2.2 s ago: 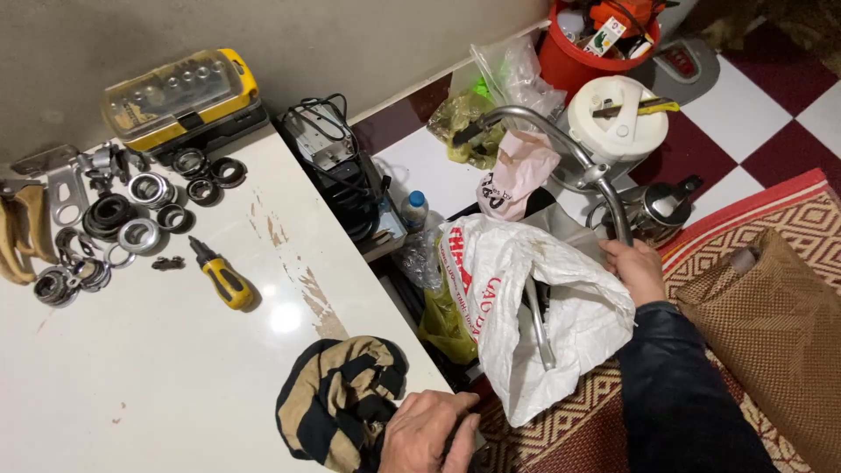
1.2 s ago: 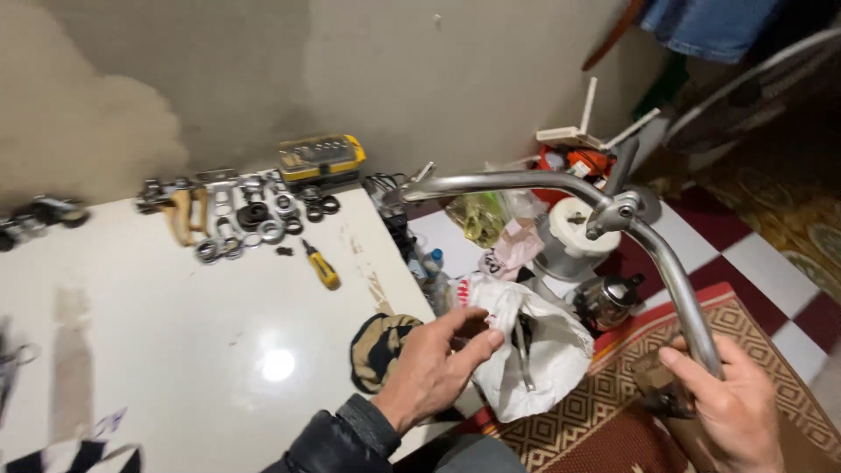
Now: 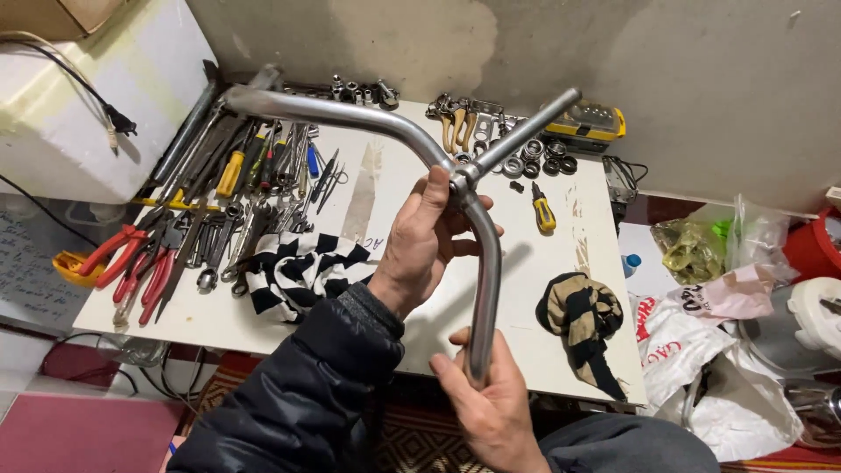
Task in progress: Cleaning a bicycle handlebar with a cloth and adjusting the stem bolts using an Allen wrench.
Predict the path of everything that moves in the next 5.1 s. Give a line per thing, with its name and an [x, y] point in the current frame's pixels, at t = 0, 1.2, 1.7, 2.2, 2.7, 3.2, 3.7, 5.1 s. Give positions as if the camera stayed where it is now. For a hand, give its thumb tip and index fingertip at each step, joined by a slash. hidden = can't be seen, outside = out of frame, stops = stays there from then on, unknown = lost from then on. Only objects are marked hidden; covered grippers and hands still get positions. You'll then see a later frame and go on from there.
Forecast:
silver bicycle handlebar with stem: [461, 181] [445, 225] [451, 235] [452, 202] [455, 181] [451, 154] [451, 150] [443, 152]
tan and black striped cloth: [581, 319] [581, 319] [581, 319] [581, 319] [581, 319] [566, 295] [523, 239] [437, 183]
left hand: [429, 175]/[463, 186] [434, 204]/[445, 227] [443, 216]/[446, 237] [440, 184]/[454, 214] [447, 160]/[458, 191] [444, 139]/[448, 163] [426, 216]/[412, 219] [402, 270]/[407, 267]
right hand: [440, 364]/[445, 337] [674, 456]/[650, 401] unknown

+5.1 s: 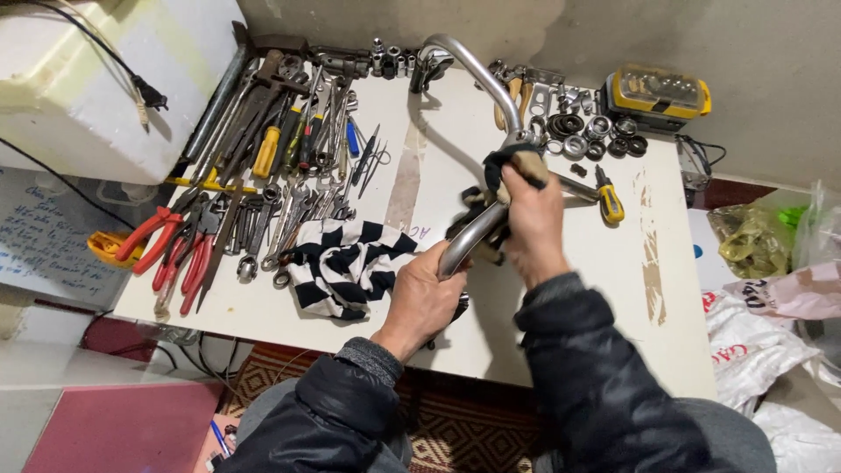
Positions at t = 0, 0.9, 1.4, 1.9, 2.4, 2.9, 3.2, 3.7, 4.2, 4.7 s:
silver bicycle handlebar with stem: [518, 142] [517, 139] [510, 142] [506, 141] [488, 143] [489, 140] [475, 146] [497, 139] stops
tan and black striped cloth: [506, 177] [499, 182] [485, 199] [481, 219] [476, 202] [490, 243] [524, 253] [457, 237] [428, 239] [424, 255]
left hand: [462, 276]/[468, 273] [460, 280]/[469, 275] [456, 279]/[465, 273] [457, 280]/[459, 270] [463, 273]/[455, 278] [457, 272]/[457, 256] [463, 273]/[459, 254] [459, 313]/[432, 258] [462, 321]/[446, 294] [448, 320]/[436, 320]
right hand: [503, 163]/[505, 162] [495, 158]/[517, 161] [499, 168]/[510, 164] [504, 180]/[494, 192] [507, 159]/[502, 168] [522, 200]/[512, 199] [561, 208]/[548, 216] [458, 257]/[459, 220] [390, 307]/[377, 279] [426, 306]/[416, 266]

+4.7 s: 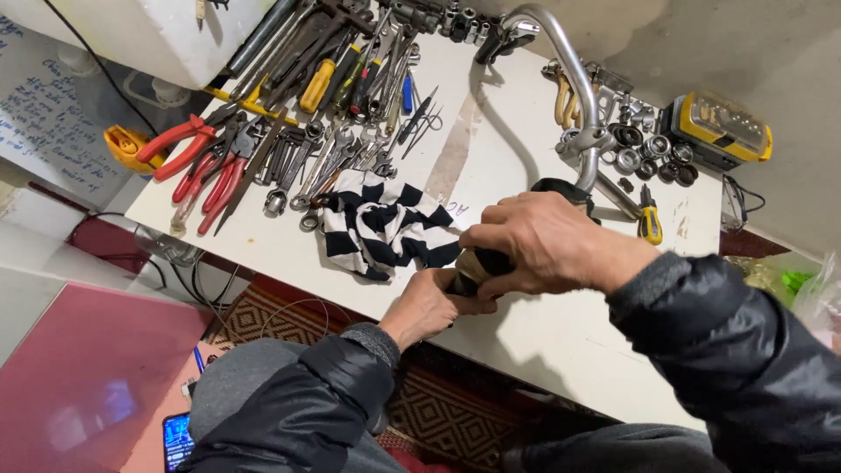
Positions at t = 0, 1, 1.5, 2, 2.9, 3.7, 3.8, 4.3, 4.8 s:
silver bicycle handlebar with stem: [591, 138] [593, 144] [605, 148] [600, 140] [629, 153] [628, 153] [608, 152] [835, 123] [722, 209]
tan and black striped cloth: [513, 243] [486, 220] [541, 213] [573, 186] [638, 215] [573, 218] [579, 219] [814, 176] [795, 221]
left hand: [488, 311]/[475, 309] [502, 312]/[473, 317] [498, 318]/[479, 310] [502, 318]/[484, 308] [546, 310]/[503, 256] [577, 254]/[547, 266] [577, 255]/[550, 270] [656, 275]/[610, 257] outside/[733, 223]
right hand: [478, 293]/[476, 250] [477, 292]/[480, 240] [515, 239]/[526, 211] [581, 182]/[581, 174] [709, 210]/[683, 207] [580, 209]/[592, 168] [586, 204]/[597, 176] [799, 153]/outside [802, 215]/[797, 187]

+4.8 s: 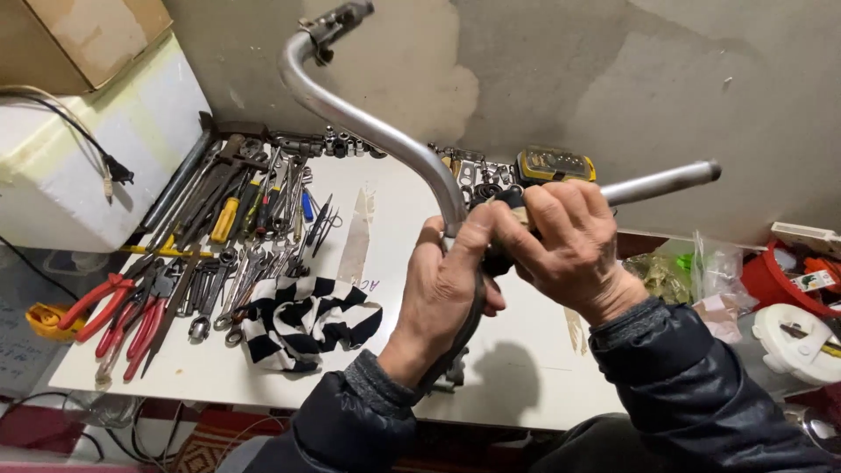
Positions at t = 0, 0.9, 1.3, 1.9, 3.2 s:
silver bicycle handlebar with stem: [457, 230] [406, 243] [419, 241] [403, 238] [379, 235]
tan and black striped cloth: [503, 223] [481, 255] [490, 242] [691, 177] [579, 174]
left hand: [482, 210]/[481, 236] [378, 220]/[422, 226] [392, 221]/[435, 232] [381, 227]/[403, 233] [391, 228]/[401, 241]
right hand: [506, 219]/[492, 203] [456, 270]/[462, 249] [482, 198]/[476, 191] [685, 125]/[726, 99] [614, 157]/[622, 154]

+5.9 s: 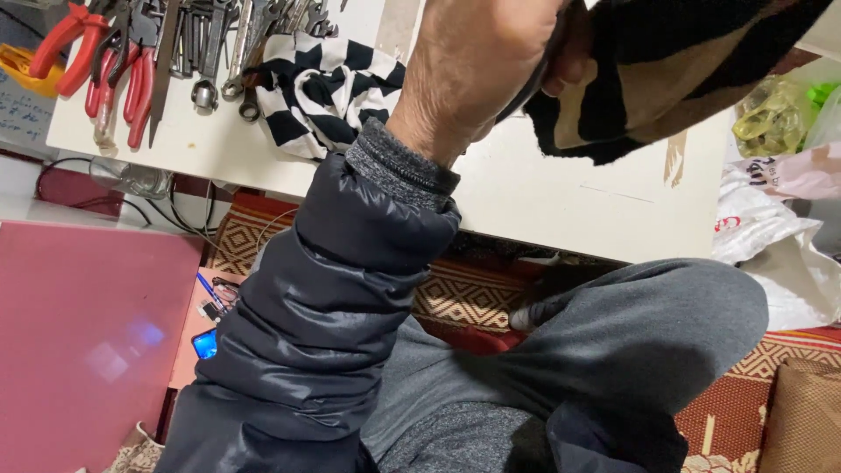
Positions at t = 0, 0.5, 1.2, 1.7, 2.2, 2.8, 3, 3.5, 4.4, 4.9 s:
silver bicycle handlebar with stem: [552, 46] [552, 54] outside outside outside outside outside outside outside outside
tan and black striped cloth: hidden hidden [656, 74] [625, 150] [674, 136] outside [776, 166] [836, 204] [759, 169] [806, 131]
left hand: [579, 8]/[580, 54] outside outside outside outside outside outside outside outside outside

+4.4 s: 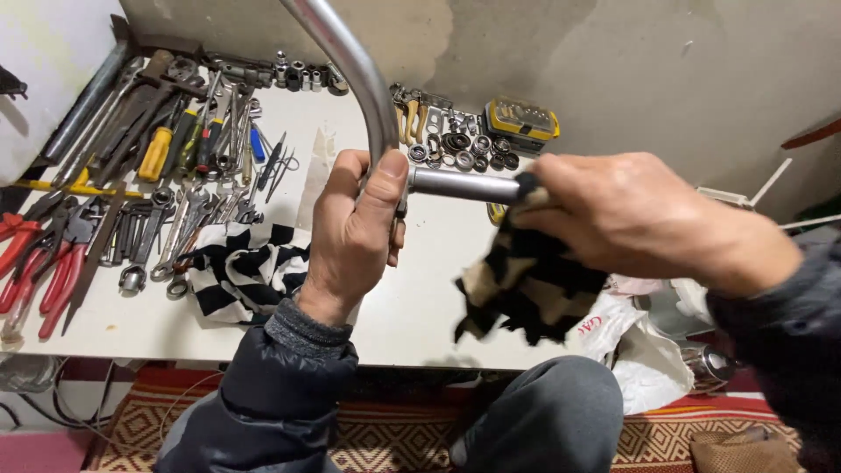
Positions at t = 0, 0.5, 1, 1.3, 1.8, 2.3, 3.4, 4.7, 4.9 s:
silver bicycle handlebar with stem: [398, 177] [401, 173] [397, 167] [378, 160] [381, 162] [394, 171] [400, 179] [412, 191] [414, 190]
tan and black striped cloth: [532, 276] [552, 252] [593, 224] [573, 207] [451, 275] [474, 226] [555, 171] [479, 226] [556, 204]
left hand: [392, 162]/[400, 180] [390, 154]/[397, 176] [387, 151]/[391, 173] [367, 145]/[377, 164] [369, 139]/[380, 166] [391, 153]/[397, 173] [410, 188]/[421, 193] stops
right hand: [528, 220]/[557, 203] [587, 195]/[605, 190] [679, 142]/[669, 134] [666, 196]/[655, 206] [425, 300]/[453, 275] [486, 245]/[493, 217] [625, 144]/[607, 141] [501, 200]/[512, 193] [554, 166]/[580, 170]

